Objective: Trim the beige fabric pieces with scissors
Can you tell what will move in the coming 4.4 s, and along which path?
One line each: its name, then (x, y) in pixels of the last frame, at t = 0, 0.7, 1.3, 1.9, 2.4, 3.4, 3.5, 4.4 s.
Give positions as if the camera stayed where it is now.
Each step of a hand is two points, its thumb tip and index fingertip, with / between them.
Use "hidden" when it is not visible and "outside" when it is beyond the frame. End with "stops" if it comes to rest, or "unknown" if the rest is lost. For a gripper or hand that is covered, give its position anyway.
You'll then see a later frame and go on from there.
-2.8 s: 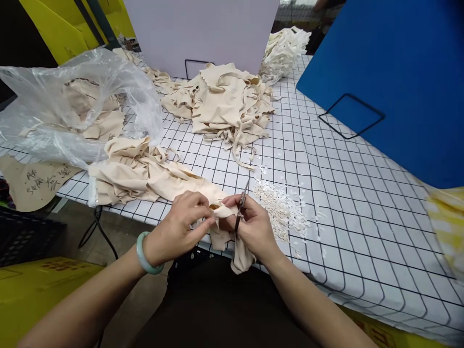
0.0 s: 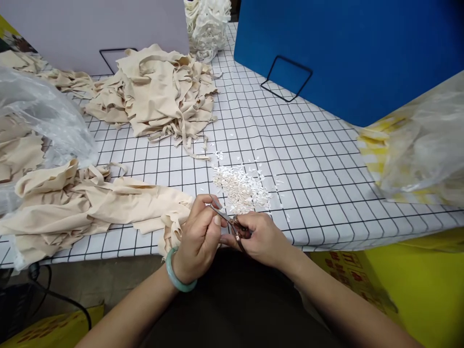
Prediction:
small metal scissors: (232, 221) (199, 253) (176, 142) (179, 184) (171, 198) (204, 206) (207, 199) (215, 225)
beige fabric piece with straps: (174, 232) (192, 241) (179, 104) stops
beige fabric piece with straps: (145, 203) (145, 203) (145, 203) (146, 210) (125, 225) (154, 220) (158, 218) (158, 220)
left hand: (216, 216)/(226, 229) (176, 263)/(182, 259) (105, 179)/(114, 173) (131, 221)/(132, 227) (154, 250)/(160, 239) (180, 238)/(190, 242) (182, 238)/(193, 243) (187, 218)/(197, 235)
right hand: (217, 237)/(248, 239) (209, 261)/(204, 258) (168, 155)/(176, 149) (169, 208)/(172, 192) (151, 222)/(162, 212) (185, 223)/(187, 213) (188, 218)/(191, 207) (199, 250)/(220, 241)

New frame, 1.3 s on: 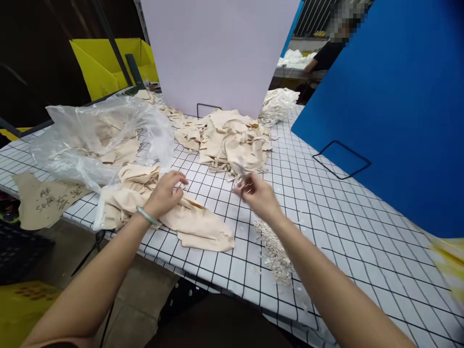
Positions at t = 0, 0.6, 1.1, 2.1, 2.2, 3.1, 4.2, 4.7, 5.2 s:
small metal scissors: (243, 181) (232, 214) (236, 225) (258, 244) (262, 239) (259, 267) (269, 278) (294, 281) (272, 247)
beige fabric piece with straps: (201, 226) (206, 225) (208, 233) (228, 239) (230, 239) (241, 241) (250, 238) (254, 239) (229, 248)
left hand: (181, 187)/(188, 185) (185, 227)/(185, 233) (211, 263)/(215, 256) (238, 263)/(239, 271) (240, 264)/(242, 274) (249, 249)/(250, 268) (261, 263)/(264, 281) (284, 270)/(283, 285) (217, 208)/(219, 212)
right hand: (233, 187)/(240, 185) (218, 230)/(223, 218) (215, 238)/(225, 233) (237, 251)/(242, 244) (240, 248)/(244, 240) (243, 284)/(259, 286) (252, 285)/(282, 304) (280, 285)/(307, 316) (248, 252)/(261, 248)

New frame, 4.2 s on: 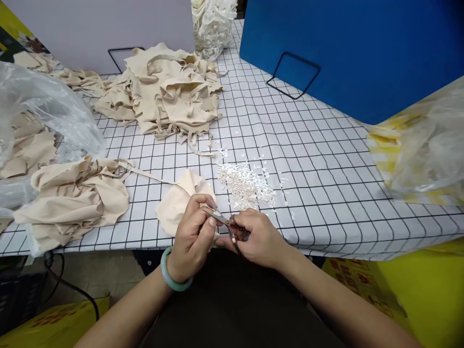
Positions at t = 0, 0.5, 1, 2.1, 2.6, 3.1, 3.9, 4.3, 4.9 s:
small metal scissors: (230, 224) (255, 216) (229, 195) (199, 198) (222, 217) (225, 218) (244, 212) (246, 192) (195, 202)
beige fabric piece with straps: (181, 201) (187, 201) (191, 214) (185, 246) (174, 215) (177, 214) (186, 211) (197, 227) (186, 232)
left hand: (212, 217)/(219, 232) (239, 212)/(241, 226) (171, 179)/(173, 183) (174, 197)/(190, 209) (198, 208)/(207, 226) (205, 212)/(215, 223) (229, 205)/(235, 214) (206, 207)/(217, 215) (163, 217)/(173, 226)
right hand: (213, 239)/(245, 241) (242, 226)/(269, 238) (206, 211)/(222, 201) (172, 221)/(183, 217) (210, 238)/(235, 233) (212, 239)/(239, 236) (232, 221)/(259, 232) (221, 212)/(232, 199) (178, 221)/(184, 205)

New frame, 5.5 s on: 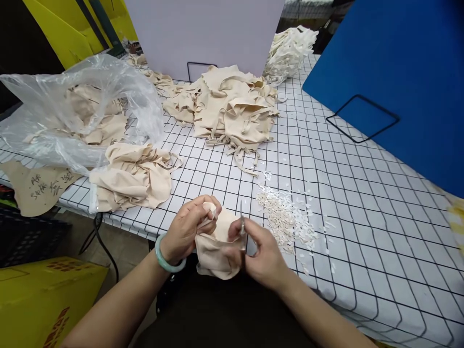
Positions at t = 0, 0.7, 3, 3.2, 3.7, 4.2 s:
small metal scissors: (243, 228) (241, 233) (259, 94) (241, 161) (294, 169) (268, 148)
beige fabric piece with straps: (220, 246) (221, 251) (240, 111) (253, 112) stops
left hand: (215, 208)/(212, 219) (234, 227)/(224, 236) (246, 106)/(242, 87) (248, 162)/(256, 162) (235, 158)/(245, 156) (230, 111)/(225, 109)
right hand: (220, 246)/(231, 240) (247, 238)/(262, 245) (238, 120)/(239, 127) (236, 177)/(234, 178) (287, 168)/(283, 168) (262, 152)/(260, 150)

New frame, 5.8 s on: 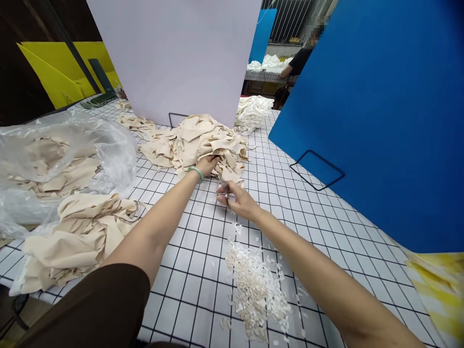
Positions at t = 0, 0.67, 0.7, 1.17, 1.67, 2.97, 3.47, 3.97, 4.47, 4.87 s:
small metal scissors: (227, 191) (264, 206) (266, 213) (266, 233) (269, 241) (180, 237) (184, 240) (171, 268) (181, 261) (183, 271)
beige fabric piece with straps: hidden hidden hidden hidden (98, 251) (138, 243) (126, 272) (147, 275) (133, 278) (133, 276)
left hand: (221, 160)/(219, 157) (248, 238)/(251, 220) (256, 252)/(260, 232) (256, 232)/(249, 210) (187, 250)/(203, 226) (147, 238)/(157, 233) (165, 305)/(169, 307) (156, 260)/(162, 262) (158, 313)/(173, 320) (164, 306)/(176, 308)
right hand: (219, 194)/(222, 190) (256, 207)/(252, 207) (258, 213)/(254, 214) (259, 235)/(255, 226) (254, 244)/(260, 255) (162, 248)/(179, 234) (161, 255)/(178, 245) (165, 280)/(174, 266) (174, 265)/(176, 257) (178, 282)/(176, 270)

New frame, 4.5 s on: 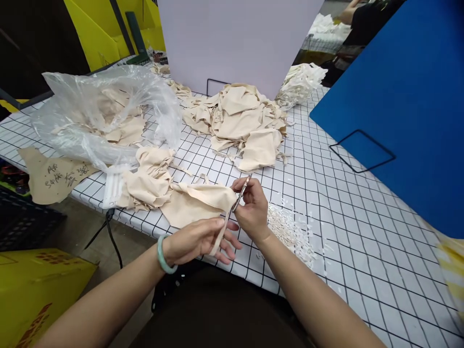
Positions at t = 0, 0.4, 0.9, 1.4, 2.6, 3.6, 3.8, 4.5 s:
small metal scissors: (240, 195) (236, 206) (241, 215) (269, 244) (277, 248) (256, 227) (243, 201) (231, 188)
beige fabric piece with straps: (199, 203) (197, 203) (188, 207) (210, 213) (218, 214) (211, 218) (217, 184) (195, 209)
left hand: (228, 223)/(234, 232) (234, 218)/(237, 226) (234, 201)/(241, 217) (265, 223)/(264, 243) (281, 234)/(279, 248) (206, 173)/(208, 178) (213, 153)/(215, 156) (170, 231)/(178, 228)
right hand: (232, 199)/(237, 191) (231, 214)/(232, 204) (223, 224)/(230, 219) (253, 255)/(272, 260) (264, 252)/(284, 270) (239, 229)/(248, 227) (221, 206)/(229, 196) (215, 201)/(216, 196)

